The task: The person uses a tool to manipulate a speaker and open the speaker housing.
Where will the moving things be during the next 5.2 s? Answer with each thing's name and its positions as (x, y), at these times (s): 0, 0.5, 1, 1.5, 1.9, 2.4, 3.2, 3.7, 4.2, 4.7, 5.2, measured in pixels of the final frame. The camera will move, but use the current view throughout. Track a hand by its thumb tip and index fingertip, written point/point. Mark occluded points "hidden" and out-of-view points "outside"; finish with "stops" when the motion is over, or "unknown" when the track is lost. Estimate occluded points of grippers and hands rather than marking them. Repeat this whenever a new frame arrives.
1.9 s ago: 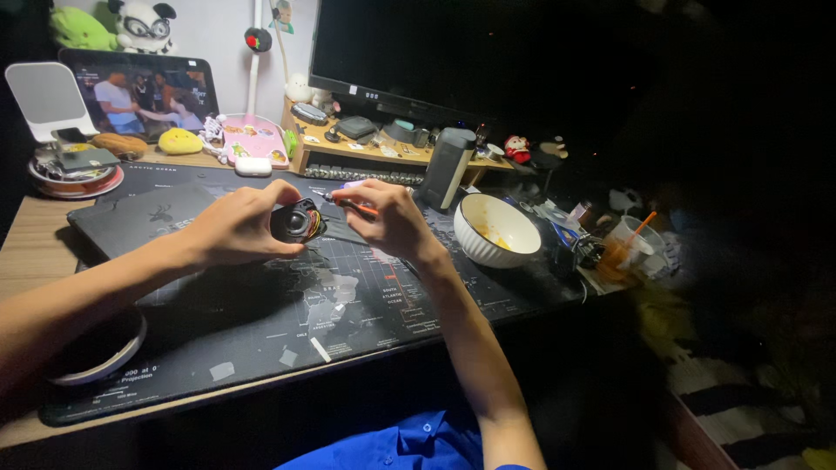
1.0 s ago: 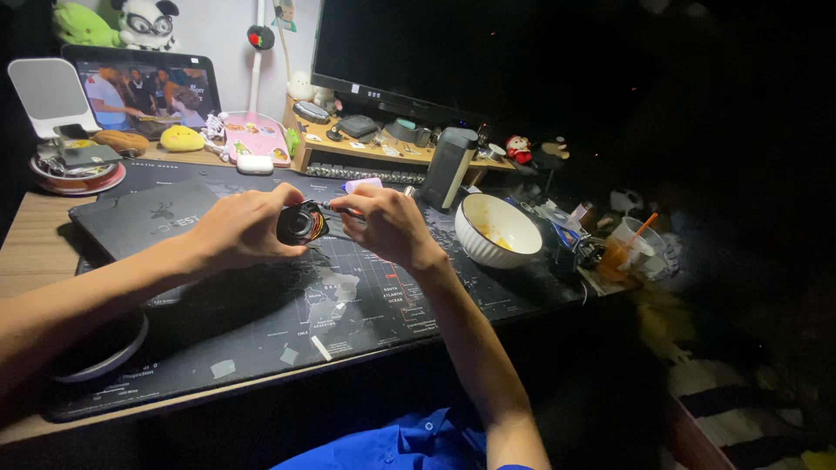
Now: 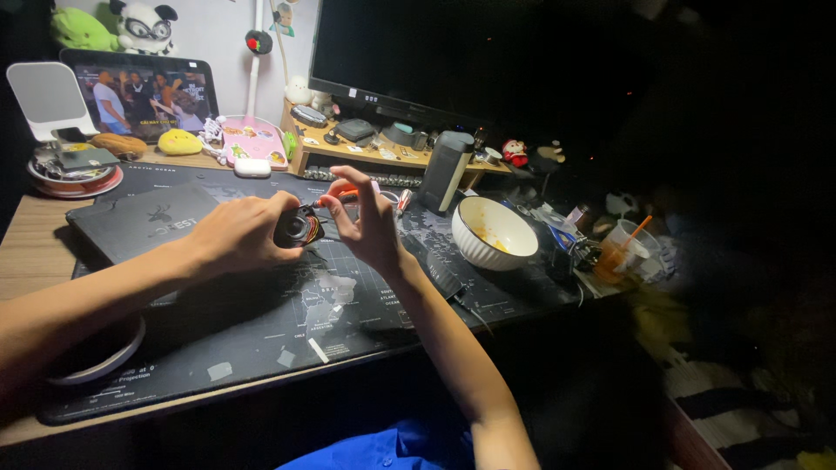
black rectangular speaker module with colored wires: (291, 230) (291, 230) (293, 232) (291, 233) (292, 233) (293, 231) (285, 223) (283, 222) stops
orange and black precision screwdriver: (340, 197) (346, 193) (344, 197) (345, 196) (346, 197) (350, 195) (341, 216) (316, 224) (341, 210) stops
left hand: (302, 255)/(292, 210) (305, 256)/(291, 206) (303, 258)/(292, 209) (303, 259)/(293, 212) (303, 263)/(297, 212) (303, 258)/(292, 211) (302, 247)/(279, 205) (301, 245)/(276, 202) (295, 243)/(274, 200) stops
right hand: (326, 198)/(335, 169) (336, 188)/(358, 153) (331, 194)/(345, 160) (342, 183)/(364, 150) (348, 182)/(371, 156) (344, 186)/(364, 156) (325, 207)/(330, 179) (313, 224)/(314, 224) (334, 197)/(355, 200) (347, 189)/(367, 194) (335, 198)/(352, 202)

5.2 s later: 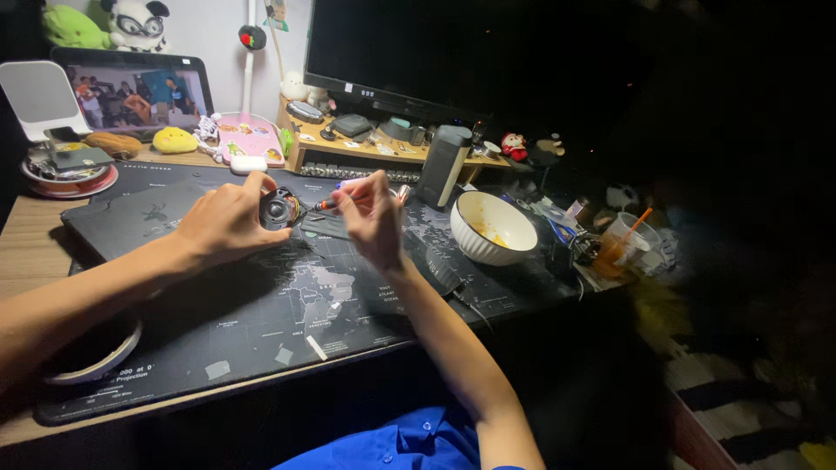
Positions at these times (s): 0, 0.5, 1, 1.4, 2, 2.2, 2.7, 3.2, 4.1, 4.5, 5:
black rectangular speaker module with colored wires: (276, 211) (277, 213) (273, 213) (272, 211) (268, 209) (268, 215) (284, 228) (258, 196) (252, 183) (237, 174) (242, 179)
orange and black precision screwdriver: (340, 201) (338, 203) (343, 201) (343, 201) (361, 192) (359, 186) (363, 184) (334, 210) (310, 227) (290, 231) (277, 241)
left hand: (292, 236)/(268, 190) (294, 237)/(271, 192) (291, 234)/(271, 191) (290, 234)/(271, 189) (291, 229)/(265, 180) (286, 220)/(279, 188) (277, 218)/(288, 205) (256, 158)/(270, 138) (250, 149)/(260, 120) (228, 140)/(240, 132) (236, 143)/(252, 145)
right hand: (330, 192)/(347, 196) (326, 196)/(348, 201) (340, 183)/(362, 188) (346, 186)/(367, 190) (356, 177)/(375, 175) (353, 178)/(376, 170) (355, 180)/(378, 163) (324, 208)/(345, 191) (300, 225)/(307, 214) (297, 235)/(284, 228) (296, 262)/(264, 228)

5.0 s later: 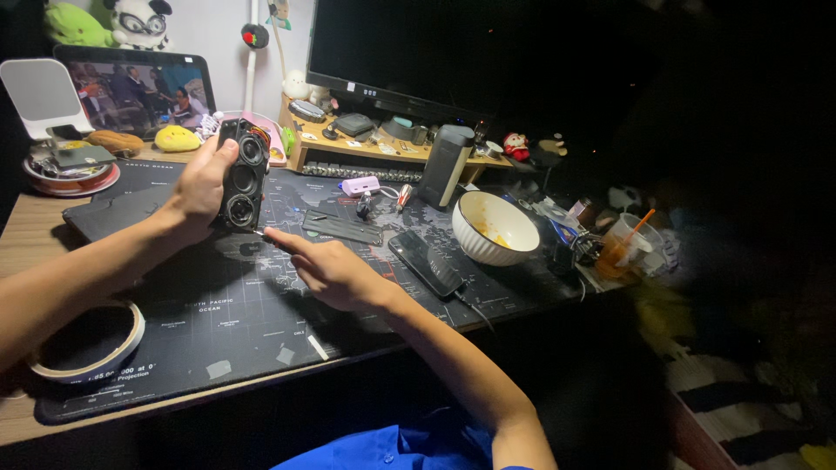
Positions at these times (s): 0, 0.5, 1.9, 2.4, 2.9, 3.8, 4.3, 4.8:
black rectangular speaker module with colored wires: (243, 178) (247, 177) (248, 168) (245, 166) (255, 173) (274, 168) (281, 167) (258, 150)
orange and black precision screwdriver: (278, 240) (281, 245) (276, 247) (285, 245) (288, 244) (297, 229) (300, 230) (307, 224)
left hand: (237, 141)/(253, 144) (233, 139)/(248, 133) (253, 133)/(277, 154) (239, 133)/(265, 151) (269, 162)/(274, 167) (293, 202)/(294, 144) (297, 210)/(293, 167) (300, 199)/(267, 148)
right hand: (297, 261)/(265, 227) (290, 259)/(262, 233) (279, 245)/(259, 230) (287, 241)/(265, 231) (293, 238)/(274, 234) (305, 238)/(286, 215) (306, 239)/(292, 217) (306, 228)/(294, 205)

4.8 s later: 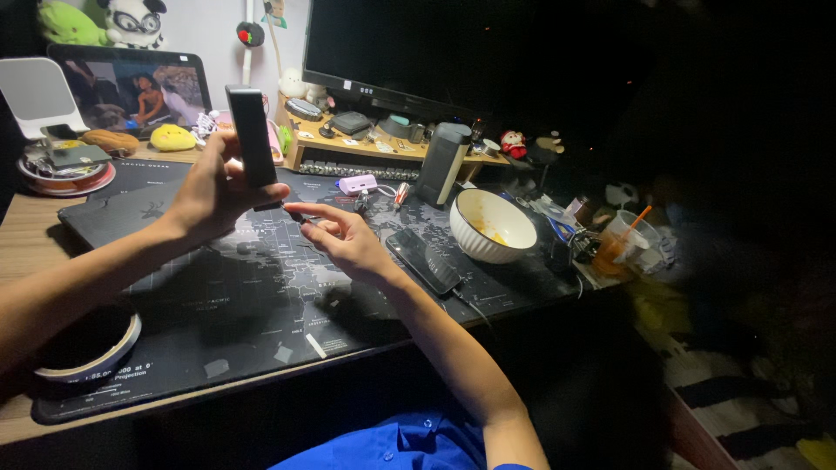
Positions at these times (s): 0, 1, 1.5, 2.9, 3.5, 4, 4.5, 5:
black rectangular speaker module with colored wires: (255, 148) (236, 136) (269, 166) (279, 212) (271, 217) stops
orange and black precision screwdriver: (304, 222) (317, 210) (325, 205) (351, 190) (342, 203) stops
left hand: (296, 197)/(263, 146) (270, 158)/(258, 141) (294, 210)/(283, 177) (290, 194)/(296, 142) (272, 169)/(286, 144) (286, 181)/(306, 157) (291, 184)/(309, 149) (289, 180)/(309, 156)
right hand: (303, 226)/(291, 203) (314, 219)/(306, 189) (293, 225)/(302, 203) (350, 204)/(343, 164) (333, 208)/(335, 194) (331, 205)/(331, 194) (334, 205)/(333, 192) (338, 204)/(337, 193)

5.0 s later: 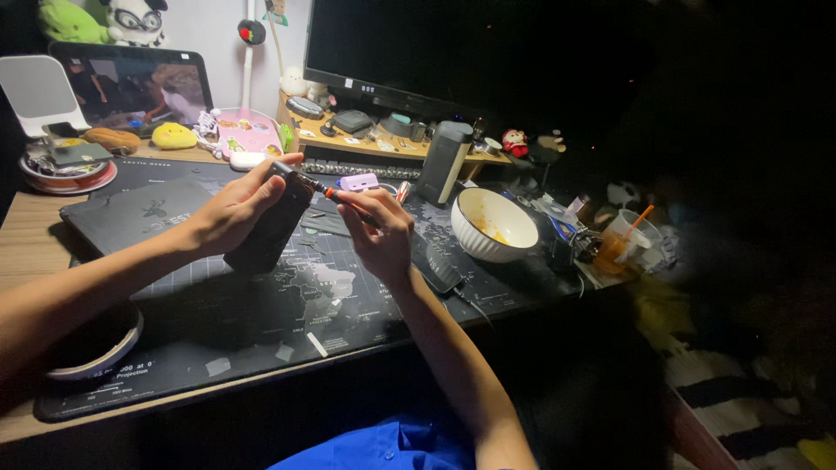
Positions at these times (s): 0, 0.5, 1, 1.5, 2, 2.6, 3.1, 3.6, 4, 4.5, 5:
orange and black precision screwdriver: (345, 202) (339, 199) (352, 200) (362, 190) (364, 193) (354, 198) (350, 196) (354, 199) (360, 196) (363, 191) (354, 203)
left hand: (290, 179)/(310, 155) (288, 176)/(303, 161) (292, 184)/(303, 161) (295, 191)/(309, 163) (298, 208)/(318, 183) (285, 179)/(301, 169) (289, 179)/(304, 169) (288, 186)/(303, 176) (290, 197)/(307, 175) (294, 195)/(312, 172) (277, 178)/(286, 158)
right hand: (339, 204)/(338, 192) (337, 203)/(334, 192) (342, 201)/(355, 198) (356, 184)/(366, 183) (348, 191)/(362, 185) (343, 198)/(365, 195) (337, 202)/(358, 199) (344, 199)/(362, 194) (347, 196)/(365, 190) (344, 193)/(361, 182) (355, 180)/(359, 153)

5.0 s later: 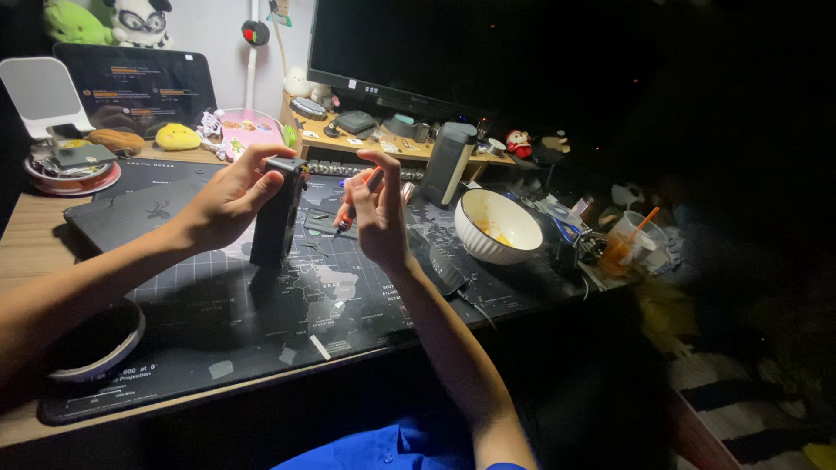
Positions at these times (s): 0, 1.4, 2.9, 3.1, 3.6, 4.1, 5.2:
orange and black precision screwdriver: (357, 202) (355, 197) (349, 194) (344, 196) (352, 190) (349, 189) (332, 204)
left hand: (280, 177)/(289, 157) (288, 174)/(272, 153) (295, 218)/(284, 142) (295, 217)/(289, 142) (292, 205)/(276, 145) (297, 193)/(286, 146) (291, 201)/(273, 153)
right hand: (358, 180)/(362, 153) (337, 196)/(383, 168) (330, 196)/(369, 174) (324, 202)/(360, 175) (330, 193)/(368, 169) (336, 190)/(373, 169) (316, 212)/(338, 183)

